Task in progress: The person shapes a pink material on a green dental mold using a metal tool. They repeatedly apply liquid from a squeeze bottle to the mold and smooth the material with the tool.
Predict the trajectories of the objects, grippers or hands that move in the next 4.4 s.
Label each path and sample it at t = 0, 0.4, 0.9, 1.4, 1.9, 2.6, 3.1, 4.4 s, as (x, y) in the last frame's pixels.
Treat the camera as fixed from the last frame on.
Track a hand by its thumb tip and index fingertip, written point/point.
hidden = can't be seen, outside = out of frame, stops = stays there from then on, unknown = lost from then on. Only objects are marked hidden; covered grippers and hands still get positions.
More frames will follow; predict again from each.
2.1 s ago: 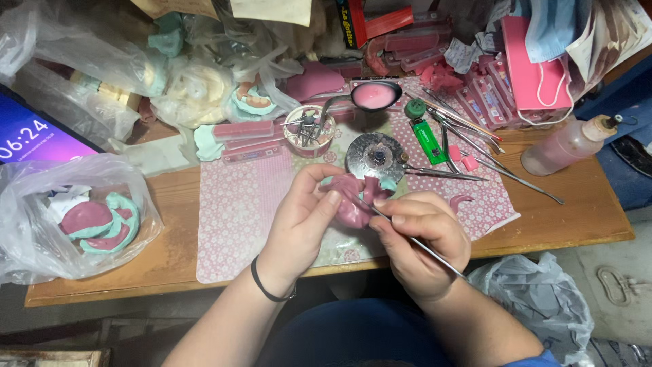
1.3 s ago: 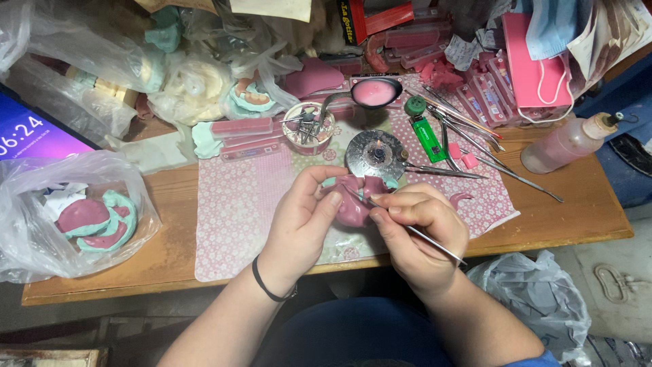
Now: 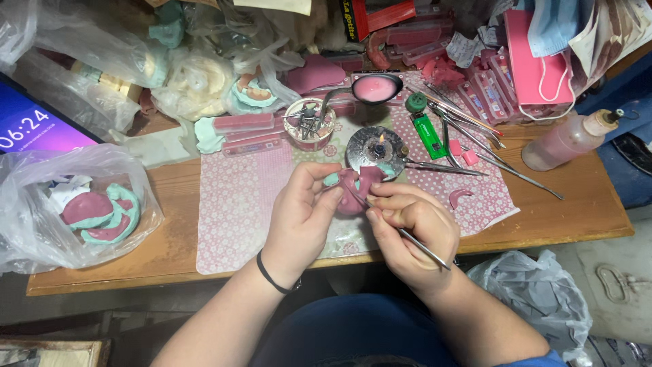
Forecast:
metal scalpel: (401, 231) (402, 234) (409, 237) (446, 235) (602, 163) (445, 221) (437, 227) (606, 168)
squeeze bottle with pink liquid: (565, 141) (565, 141) (565, 141) (565, 141) (563, 143) (404, 210) (397, 220) (576, 145)
left hand: (338, 193)/(339, 170) (337, 191)/(336, 168) (337, 192)/(337, 169) (333, 186)/(337, 161) (324, 179)/(332, 163) (361, 220)/(345, 154) (362, 221)/(347, 152) (366, 230)/(348, 160)
right hand: (367, 206)/(383, 221) (368, 211)/(385, 226) (371, 217)/(388, 229) (402, 221)/(414, 222) (542, 151)/(597, 155) (396, 235)/(440, 220) (391, 246)/(431, 229) (552, 157)/(606, 159)

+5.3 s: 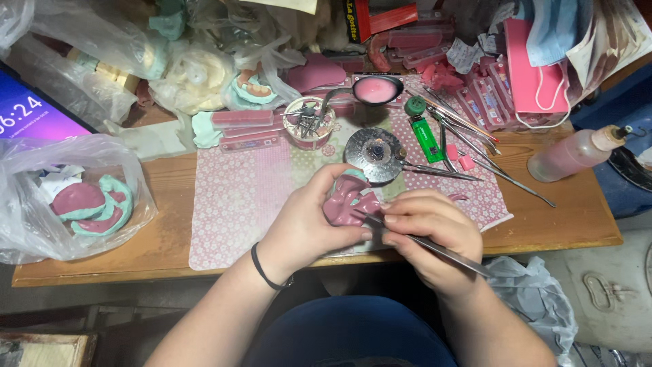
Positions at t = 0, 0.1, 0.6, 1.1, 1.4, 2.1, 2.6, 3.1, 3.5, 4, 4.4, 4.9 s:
green dental mold with pink wax: (349, 199) (349, 199) (350, 199) (349, 201) (351, 204) (352, 205) (352, 205) (353, 206) (351, 204) (342, 196) (353, 219) (359, 226)
metal scalpel: (420, 242) (415, 240) (411, 237) (410, 233) (414, 230) (415, 228) (421, 227) (431, 231) (440, 234) (477, 224) (412, 205) (402, 207)
left hand: (367, 236)/(359, 170) (369, 237)/(360, 172) (367, 234)/(360, 173) (371, 236)/(362, 174) (369, 239)/(366, 178) (375, 246)/(375, 174) (370, 229)/(368, 180) (368, 227)/(362, 183) (367, 226)/(358, 181) (370, 228)/(352, 177) (346, 198)/(357, 185) (361, 208)/(366, 196)
right hand: (380, 236)/(388, 225) (371, 231)/(386, 228) (368, 222)/(384, 227) (368, 226)/(383, 227) (374, 226)/(386, 228) (380, 228)/(393, 227) (383, 228)/(396, 227) (392, 225)/(404, 227) (403, 229)/(418, 232) (447, 203)/(440, 196) (367, 206)/(394, 195) (359, 215)/(385, 202)

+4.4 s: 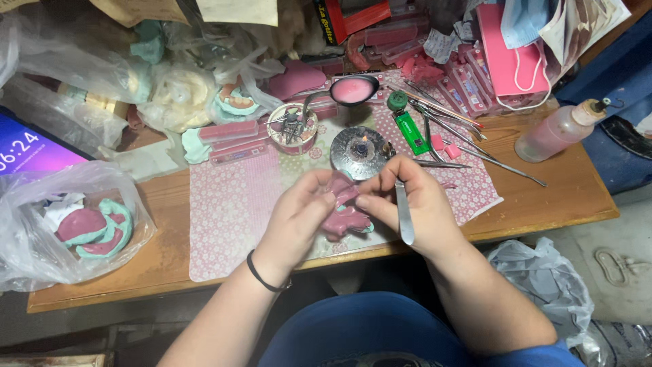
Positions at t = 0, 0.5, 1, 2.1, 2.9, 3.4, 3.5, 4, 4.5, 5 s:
green dental mold with pink wax: (344, 216) (351, 222) (354, 229) (345, 210) (346, 206) (363, 209) (361, 208) (360, 202) (341, 195) (328, 194)
metal scalpel: (400, 197) (391, 200) (413, 202) (566, 176) (507, 210) (423, 210) (425, 211) (432, 207) (581, 156) (467, 218)
squeeze bottle with pink liquid: (555, 133) (555, 133) (555, 133) (555, 133) (555, 133) (555, 133) (555, 133) (555, 133) (553, 132) (430, 202)
long pink wax offcut: (344, 190) (344, 197) (360, 210) (485, 170) (474, 180) stops
left hand: (335, 197)/(346, 183) (350, 205)/(356, 192) (362, 217)/(368, 206) (343, 200)/(342, 188) (334, 187)/(342, 173) (353, 207)/(354, 186) (370, 222)/(354, 184) (369, 205)/(359, 187) (343, 195)/(335, 185) (348, 207)/(327, 184)
right hand: (356, 203)/(382, 189) (350, 212)/(375, 197) (371, 222)/(402, 204) (516, 158)/(561, 167) (463, 187)/(488, 213) (382, 203)/(413, 209) (380, 204)/(413, 207) (386, 206)/(415, 213) (532, 143)/(585, 144) (412, 229)/(454, 215)

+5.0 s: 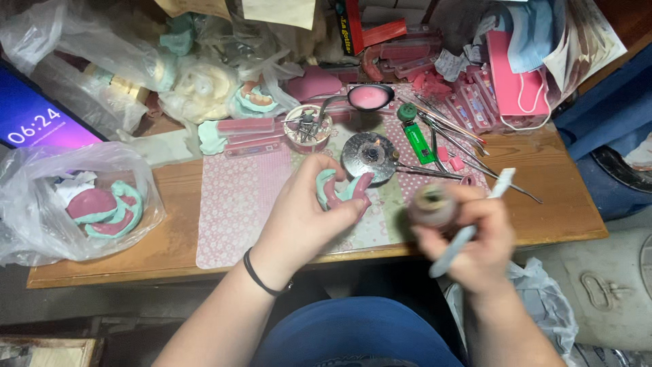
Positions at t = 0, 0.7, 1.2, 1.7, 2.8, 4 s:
metal scalpel: (472, 224) (455, 224) (590, 175) (494, 222) (395, 232) (404, 239)
squeeze bottle with pink liquid: (438, 207) (416, 211) (560, 153) stops
left hand: (361, 205)/(342, 182) (361, 210)/(347, 190) (369, 196)/(343, 186) (367, 191)/(341, 188) (354, 191)/(342, 183) (362, 202)/(345, 192)
right hand: (418, 233)/(459, 221) (408, 231)/(445, 224) (546, 162)/(589, 167) (493, 210)/(475, 179) (367, 208)/(375, 216) (376, 217)/(384, 228)

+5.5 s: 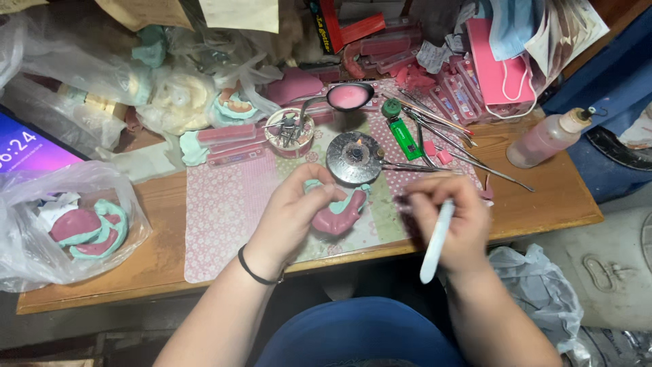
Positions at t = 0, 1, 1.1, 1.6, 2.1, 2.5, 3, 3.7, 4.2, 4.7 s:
green dental mold with pink wax: (336, 209) (352, 232) (354, 233) (332, 203) (322, 189) (320, 198) (333, 197) (326, 192) (325, 189) (333, 199)
metal scalpel: (444, 219) (427, 221) (428, 223) (435, 224) (430, 224) (443, 237) (565, 161) (415, 247) (425, 244) (559, 164)
squeeze bottle with pink liquid: (545, 139) (545, 139) (545, 139) (545, 139) (545, 139) (545, 139) (547, 138) (380, 225) (388, 219) (538, 138)
left hand: (333, 183)/(332, 179) (358, 252)/(377, 190) (359, 251)/(378, 191) (341, 199)/(340, 163) (327, 184)/(322, 156) (331, 190)/(321, 162) (330, 193)/(337, 169) (300, 169)/(318, 162) (325, 190)/(321, 161) (343, 210)/(339, 180)
right hand: (414, 195)/(430, 207) (384, 205)/(408, 209) (387, 204)/(411, 210) (397, 203)/(419, 212) (389, 206)/(413, 213) (403, 211)/(425, 220) (520, 150)/(575, 151) (372, 251)/(412, 234) (382, 244)/(422, 232) (521, 149)/(564, 154)

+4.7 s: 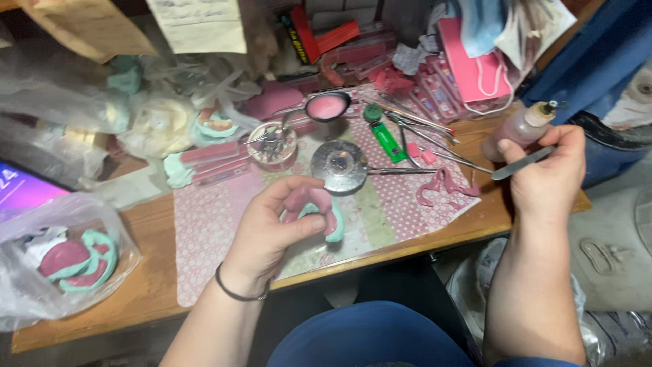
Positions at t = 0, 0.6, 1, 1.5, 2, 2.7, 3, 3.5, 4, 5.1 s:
green dental mold with pink wax: (316, 211) (314, 213) (315, 214) (315, 215) (312, 217) (316, 214) (316, 213) (323, 210) (334, 212) (325, 197)
metal scalpel: (540, 155) (428, 247) (404, 250) (402, 250) (404, 249) (406, 259) (425, 242) (396, 230) (393, 220) (500, 186)
squeeze bottle with pink liquid: (517, 131) (508, 130) (508, 130) (508, 130) (508, 130) (508, 130) (508, 130) (508, 130) (508, 130) (466, 160)
left hand: (327, 222)/(320, 192) (323, 222)/(316, 188) (326, 226)/(321, 193) (326, 225)/(321, 194) (324, 228)/(317, 194) (327, 223)/(321, 192) (331, 218)/(323, 188) (328, 209)/(322, 185) (341, 229)/(342, 196) (318, 210)/(316, 173)
right hand: (503, 143)/(544, 145) (396, 239)/(399, 219) (360, 244)/(380, 237) (359, 242)/(376, 239) (357, 239)/(376, 241) (374, 237)/(390, 240) (407, 231)/(372, 210) (347, 219)/(367, 211) (344, 222)/(374, 207) (451, 181)/(503, 165)

